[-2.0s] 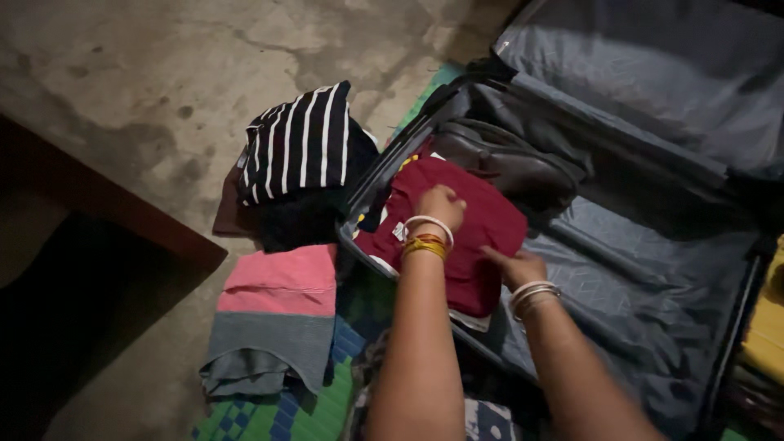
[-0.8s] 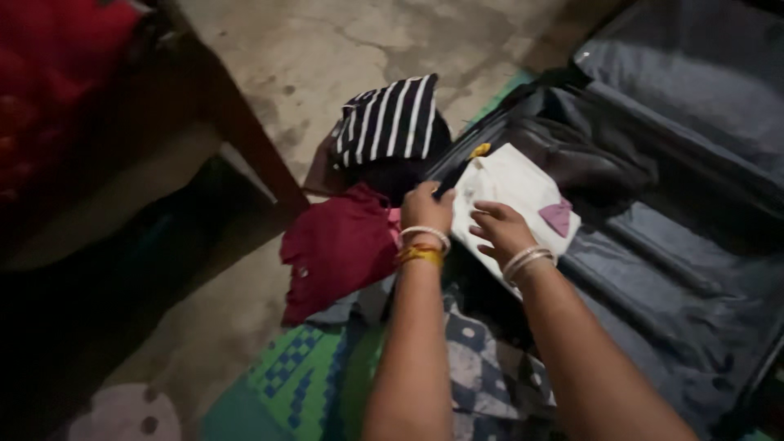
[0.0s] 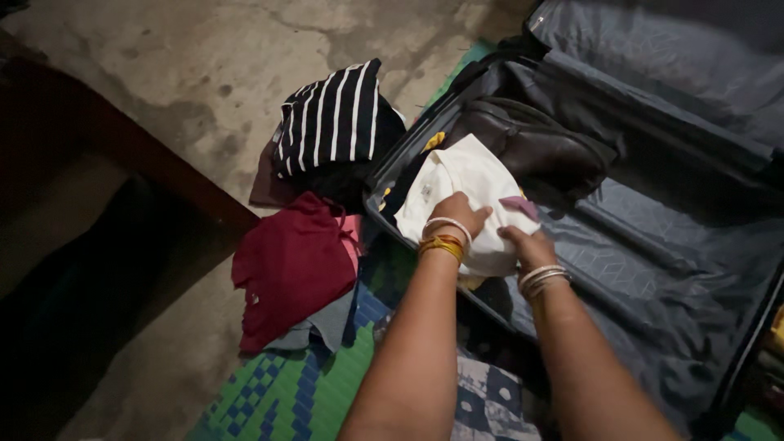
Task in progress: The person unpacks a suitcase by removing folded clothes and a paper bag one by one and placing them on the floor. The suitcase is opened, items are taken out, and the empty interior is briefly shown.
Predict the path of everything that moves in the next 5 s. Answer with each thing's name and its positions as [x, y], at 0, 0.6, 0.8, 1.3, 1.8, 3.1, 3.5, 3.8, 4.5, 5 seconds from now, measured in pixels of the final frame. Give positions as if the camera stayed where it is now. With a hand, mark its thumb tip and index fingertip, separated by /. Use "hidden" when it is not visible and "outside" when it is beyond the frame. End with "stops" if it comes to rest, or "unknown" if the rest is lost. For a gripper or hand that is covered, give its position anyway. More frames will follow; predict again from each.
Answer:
white shirt with purple patch: [466, 202] [531, 185] [486, 202] [277, 246] [298, 281] stops
black folded garment: [402, 194] [402, 194] [402, 194] [402, 194] [478, 228] [599, 221] [720, 256] outside outside outside
left hand: [490, 210]/[465, 206] [430, 157]/[492, 162] [423, 175]/[457, 168] [236, 249]/[233, 231] [467, 182]/[451, 177] [496, 160]/[548, 172] [593, 212]/[603, 153] [765, 205]/[771, 136] outside [655, 238]/[651, 222]
right hand: [503, 229]/[507, 225] [588, 162]/[551, 144] [542, 187]/[518, 171] [354, 219]/[351, 201] [515, 231]/[510, 230] [666, 184]/[631, 161] [768, 250]/[758, 206] outside outside [774, 248]/outside

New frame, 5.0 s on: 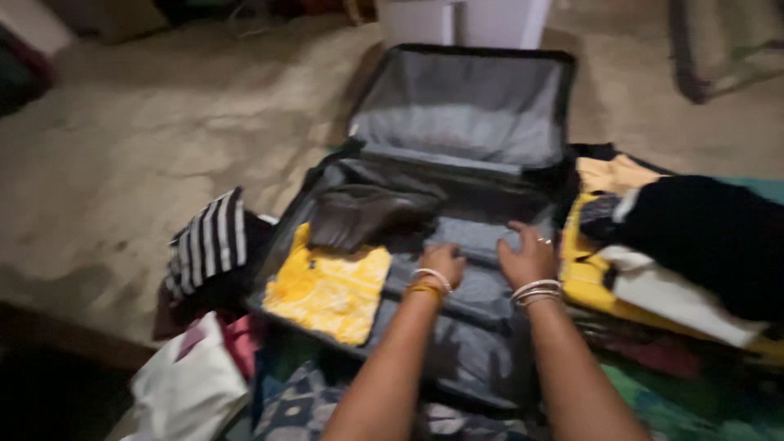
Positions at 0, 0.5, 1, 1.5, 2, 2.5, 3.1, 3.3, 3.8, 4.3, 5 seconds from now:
yellow floral folded garment: [328, 289] [333, 302] [352, 289] [461, 242] [727, 221] [718, 226] stops
dark brown leather boot: [368, 217] [368, 217] [368, 217] [368, 217] [368, 217] [368, 217] [350, 230] [349, 230] [326, 203] [345, 241] [343, 236]
dark brown leather boot: hidden hidden hidden hidden hidden hidden [394, 249] [394, 246] [406, 235] [399, 250] [390, 230]
left hand: [458, 259]/[455, 249] [303, 265]/[302, 261] [309, 269]/[309, 273] [399, 250]/[420, 242] [668, 239]/[634, 203] [499, 267]/[497, 273] [342, 258]/[304, 250] [345, 262]/[329, 243] [333, 221]/[324, 226] [363, 276]/[347, 268] [394, 269]/[388, 260]
right hand: [503, 242]/[511, 228] [365, 317]/[368, 327] [354, 272]/[349, 264] [524, 232]/[501, 206] [766, 236]/outside [571, 252]/[597, 237] [406, 264]/[406, 241] [408, 258]/[404, 241] [434, 219]/[445, 224] [419, 275]/[433, 248] [409, 280]/[416, 251]

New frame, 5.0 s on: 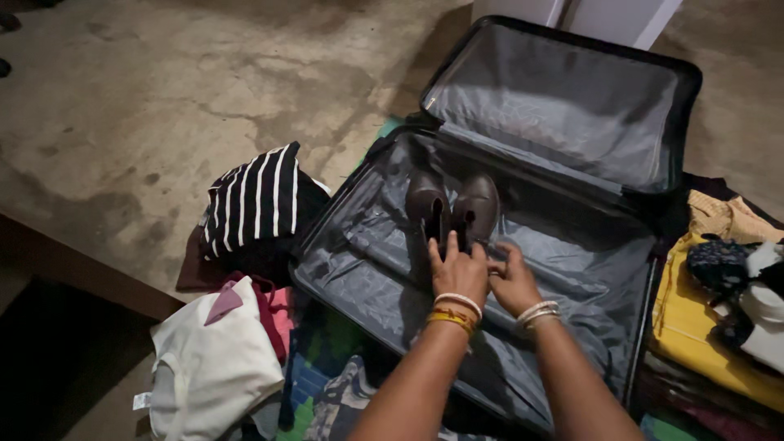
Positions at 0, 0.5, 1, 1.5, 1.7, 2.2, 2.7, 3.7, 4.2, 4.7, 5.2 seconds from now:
dark brown leather boot: [428, 211] [470, 190] [388, 225] [428, 230] [576, 193] outside outside hidden hidden hidden hidden
dark brown leather boot: [475, 214] [512, 161] [431, 215] [476, 211] [670, 183] outside outside hidden hidden hidden hidden
black suitcase with gray lining: [527, 196] [527, 196] [527, 196] [527, 196] [527, 196] [527, 196] [527, 196] [527, 196] [527, 196] [527, 196] [537, 214]
left hand: [481, 261]/[474, 248] [449, 196]/[442, 199] [412, 266]/[384, 241] [471, 257]/[464, 226] [649, 258]/[654, 210] outside outside [585, 336]/[575, 337] [590, 360]/[570, 355] [415, 299]/[407, 294] [554, 302]/[526, 285]
right hand: [487, 275]/[499, 244] [483, 251]/[497, 241] [431, 266]/[445, 254] [504, 274]/[505, 259] [681, 290]/[690, 278] outside outside [593, 344]/[608, 322] [614, 340]/[642, 320] [523, 390]/[531, 380] [509, 352]/[510, 352]

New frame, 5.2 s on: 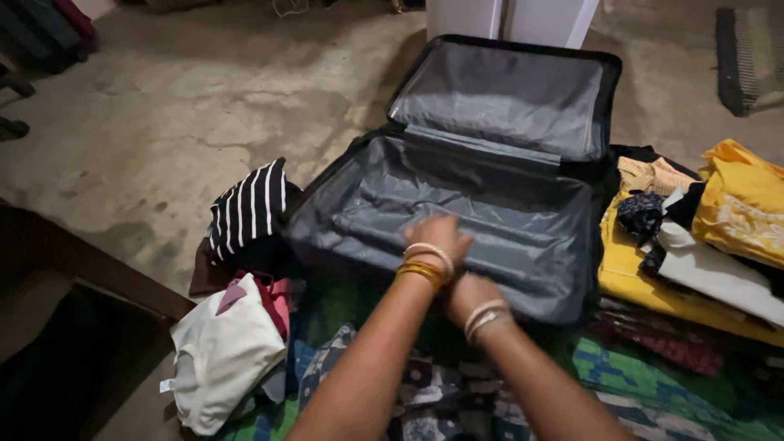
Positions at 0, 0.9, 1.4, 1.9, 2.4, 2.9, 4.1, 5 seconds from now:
black suitcase with gray lining: [472, 184] [496, 125] [418, 149] [411, 161] [412, 163] [414, 167] [361, 177] [376, 170]
left hand: [471, 237]/[452, 229] [615, 63]/[565, 96] [340, 63]/[347, 53] [355, 161]/[335, 160] [470, 208]/[467, 212] [457, 214]/[454, 201] [452, 285]/[449, 286] [436, 165]/[426, 165]
right hand: [451, 292]/[454, 295] [699, 126]/[664, 132] [466, 155]/[444, 179] [299, 217]/[309, 200] [530, 202]/[536, 181] [559, 184]/[555, 176] [474, 296]/[480, 291] [455, 174]/[469, 159]

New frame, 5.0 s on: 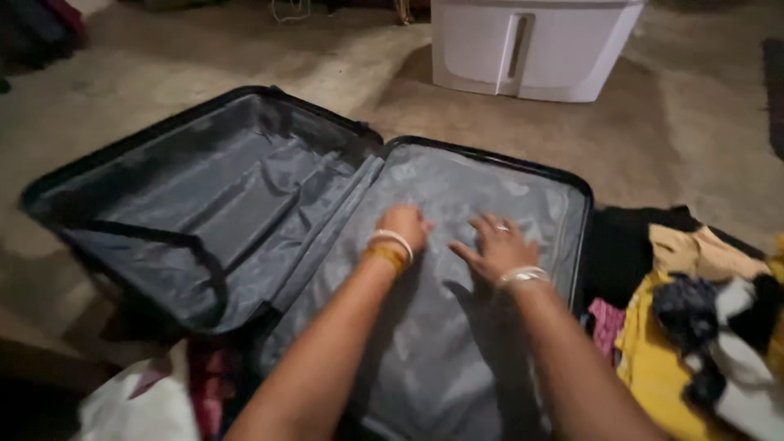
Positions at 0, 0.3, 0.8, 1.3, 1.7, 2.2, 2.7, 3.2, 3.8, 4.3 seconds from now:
left hand: [432, 227]/[419, 223] [407, 161]/[403, 157] [391, 151]/[389, 154] [531, 190]/[529, 191] [595, 201]/[589, 204] [572, 311]/[568, 308] [524, 405]/[519, 391] [516, 402]/[507, 396] [393, 337]/[373, 302] [218, 201]/[229, 195]
right hand: [454, 251]/[475, 227] [436, 248]/[457, 213] [430, 256]/[451, 222] [434, 282]/[454, 242] [451, 312]/[446, 278] [595, 332]/[592, 330] [534, 348]/[546, 346] [541, 365]/[555, 364] [532, 291]/[521, 273] [431, 377]/[446, 331]

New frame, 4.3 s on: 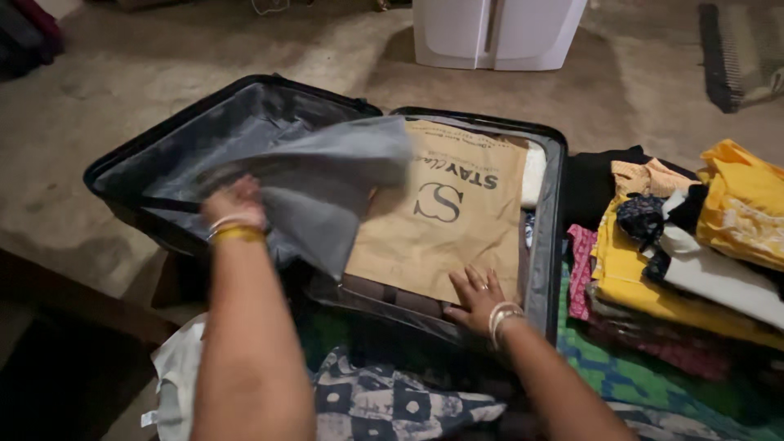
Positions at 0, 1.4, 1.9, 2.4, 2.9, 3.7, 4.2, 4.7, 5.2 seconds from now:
brown printed paper bag: [443, 208] [452, 184] [445, 186] [444, 187] [443, 188] [444, 192] [444, 217] [448, 234] [496, 223]
left hand: [243, 180]/[252, 175] [413, 237]/[419, 224] [398, 222]/[391, 221] [377, 230]/[368, 232] [437, 276]/[422, 259] [428, 257]/[421, 257] [357, 244]/[360, 246] [417, 253]/[386, 244] [448, 204]/[464, 200]
right hand: [446, 306]/[454, 270] [453, 283]/[447, 245] [470, 226]/[463, 207] [471, 195]/[455, 166] [490, 186]/[463, 161] [469, 205]/[444, 181] [443, 261]/[421, 258] [487, 259]/[491, 269] [524, 244]/[512, 234]

